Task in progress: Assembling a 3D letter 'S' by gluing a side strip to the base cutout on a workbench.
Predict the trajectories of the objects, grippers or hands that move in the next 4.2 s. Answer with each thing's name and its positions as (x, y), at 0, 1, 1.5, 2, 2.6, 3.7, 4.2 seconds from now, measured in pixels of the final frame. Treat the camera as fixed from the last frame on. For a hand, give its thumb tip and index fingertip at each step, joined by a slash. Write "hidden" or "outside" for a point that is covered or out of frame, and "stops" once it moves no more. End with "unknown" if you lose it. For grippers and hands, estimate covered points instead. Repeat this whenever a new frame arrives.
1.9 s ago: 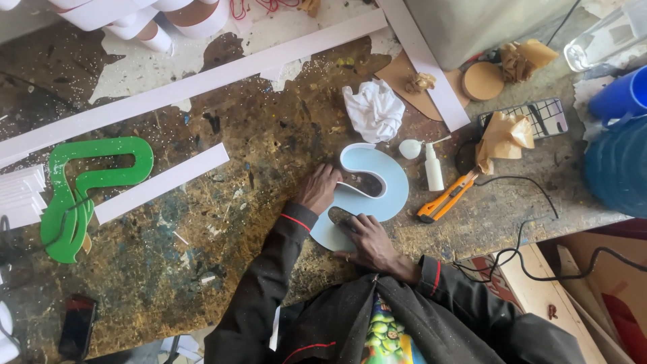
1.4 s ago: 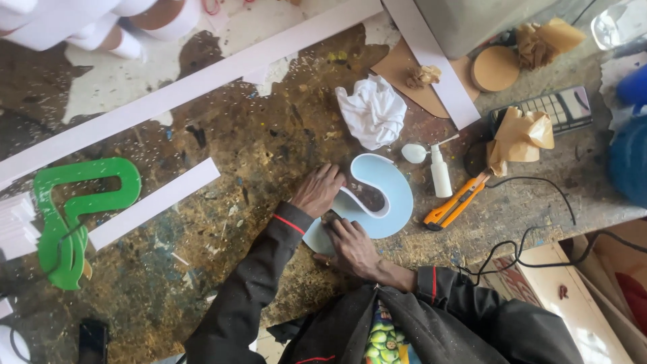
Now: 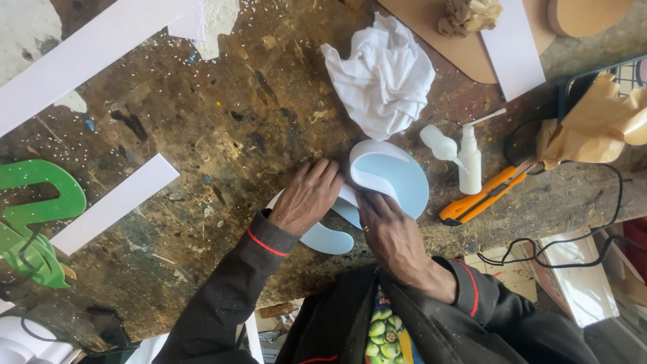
long white flexible side strip: (349, 194) (347, 196) (347, 195) (347, 197) (350, 198) (320, 187) (317, 187)
left hand: (334, 179)/(335, 178) (332, 181)/(334, 178) (331, 183)/(338, 180) (333, 185)/(338, 182) (331, 186)/(336, 181) (293, 187)/(298, 179) (291, 192)/(292, 186)
right hand: (369, 210)/(356, 196) (363, 212)/(355, 197) (366, 212)/(354, 196) (358, 213)/(353, 200) (375, 228)/(366, 212) (348, 201)/(350, 193) (345, 204)/(344, 188)

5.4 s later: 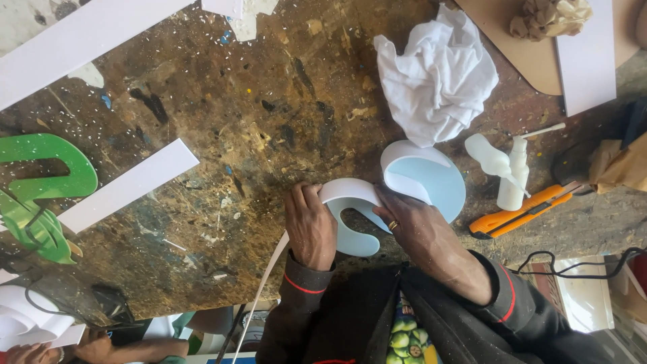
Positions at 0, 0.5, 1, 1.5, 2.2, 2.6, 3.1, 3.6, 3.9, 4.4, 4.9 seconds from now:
light blue letter S cutout: (384, 209) (384, 208) (385, 208) (385, 208) (384, 210) (383, 209) (387, 219) (392, 207) (394, 192) (397, 201) (398, 197)
long white flexible side strip: (346, 188) (346, 188) (346, 188) (347, 188) (345, 190) (344, 190) (341, 186) (343, 175) (352, 163) (352, 173) (349, 171)
translucent glue squeeze bottle: (489, 157) (489, 157) (489, 157) (489, 157) (489, 157) (489, 157) (489, 157) (489, 157) (489, 157) (497, 181) (383, 231)
left hand: (316, 195)/(318, 191) (316, 192)/(320, 186) (316, 191)/(321, 184) (316, 193)/(323, 184) (316, 193)/(323, 185) (316, 192)/(322, 186) (323, 199)/(321, 189) (332, 181)/(318, 162) (331, 179)/(319, 162) (327, 183)/(322, 176) (329, 183)/(325, 176)
right hand: (377, 207)/(371, 182) (377, 207)/(372, 182) (377, 208)/(371, 182) (378, 207)/(379, 191) (375, 212)/(372, 196) (380, 207)/(373, 191) (382, 203)/(374, 191) (384, 203)/(386, 197) (429, 256)/(435, 235) (482, 218)/(509, 218) (374, 268)/(388, 256)

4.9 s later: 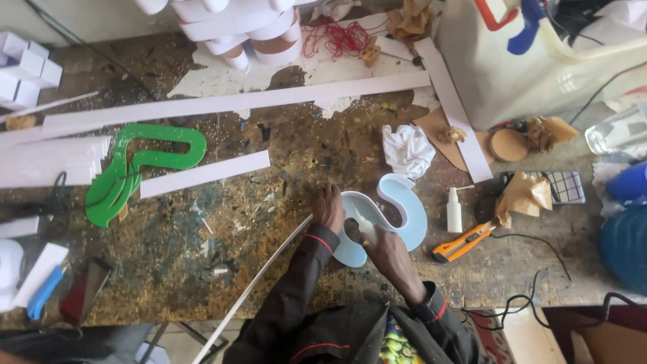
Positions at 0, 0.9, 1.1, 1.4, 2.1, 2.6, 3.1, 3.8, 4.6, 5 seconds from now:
translucent glue squeeze bottle: (367, 229) (355, 220) (355, 220) (363, 221) (375, 227) (360, 219) (364, 220) (440, 170) (435, 176) (435, 176)
white spray bottle with thin nozzle: (455, 213) (455, 213) (455, 213) (455, 213) (455, 213) (455, 213) (455, 213) (455, 213) (371, 228) (363, 222)
right hand: (359, 234)/(368, 240) (349, 223)/(361, 231) (349, 223)/(362, 231) (353, 223)/(364, 231) (368, 232)/(379, 236) (351, 223)/(363, 227) (355, 227)/(366, 229) (428, 174)/(440, 169) (366, 225)/(370, 223) (361, 219)/(371, 232)

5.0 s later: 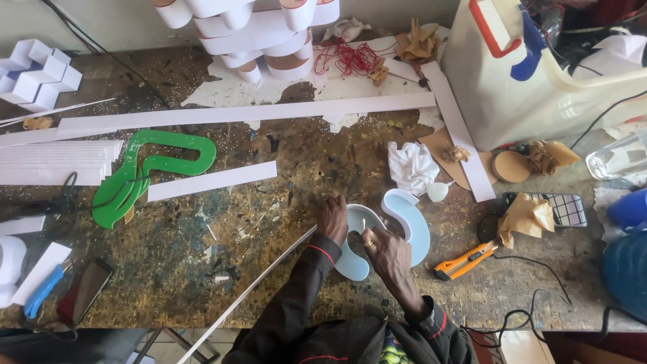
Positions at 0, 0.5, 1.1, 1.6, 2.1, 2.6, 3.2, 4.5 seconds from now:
light blue letter S cutout: (382, 233) (382, 236) (378, 241) (381, 243) (375, 254) (368, 257) (368, 261) (364, 233)
long white flexible side strip: (356, 208) (356, 209) (355, 206) (354, 208) (322, 215) (313, 210) (312, 212) (346, 206)
white spray bottle with thin nozzle: (367, 235) (381, 244) (440, 208) stops
left hand: (338, 214)/(339, 205) (338, 212)/(340, 207) (335, 213)/(338, 201) (340, 213)/(341, 203) (348, 209)/(361, 193) (354, 208)/(369, 197) (360, 209)/(368, 198) (331, 209)/(327, 205)
right hand: (365, 231)/(374, 244) (382, 241)/(381, 249) (425, 231)/(437, 225) (402, 252)/(400, 247) (390, 276)/(394, 268) (379, 290)/(381, 278) (377, 227)/(375, 226) (381, 225)/(373, 216)

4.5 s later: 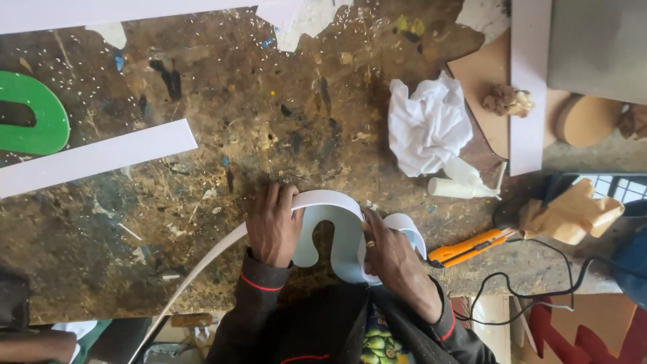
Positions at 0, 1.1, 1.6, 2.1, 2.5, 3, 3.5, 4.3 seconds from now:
long white flexible side strip: (321, 198) (321, 195) (320, 197) (319, 198) (320, 198) (308, 202) (311, 200) (313, 200)
left hand: (300, 199)/(294, 198) (292, 201)/(305, 191) (301, 201)/(304, 194) (302, 201)/(304, 193) (302, 204)/(303, 195) (288, 213)/(282, 203) (293, 213)/(289, 206) (295, 209)/(293, 201)
right hand: (373, 239)/(361, 212) (380, 244)/(357, 194) (351, 213)/(349, 200) (359, 211)/(346, 193) (361, 210)/(350, 193) (362, 215)/(346, 196) (360, 214)/(345, 195) (355, 212)/(343, 195)

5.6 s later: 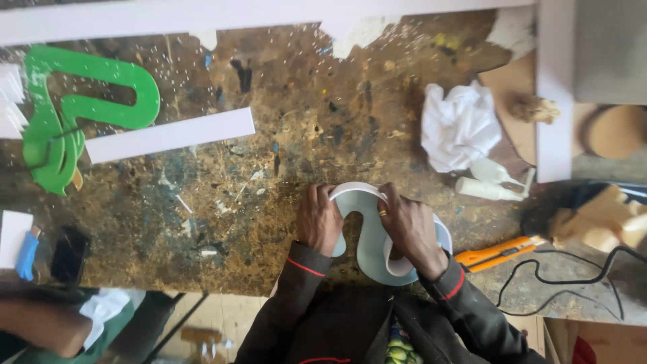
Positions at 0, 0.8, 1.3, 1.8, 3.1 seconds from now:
translucent glue squeeze bottle: (489, 171) (507, 189) (373, 231) (361, 221) (405, 246)
right hand: (384, 203)/(387, 195) (493, 195)/(525, 187) (360, 247)/(380, 236) (353, 238)/(371, 228) (385, 265)/(410, 267)

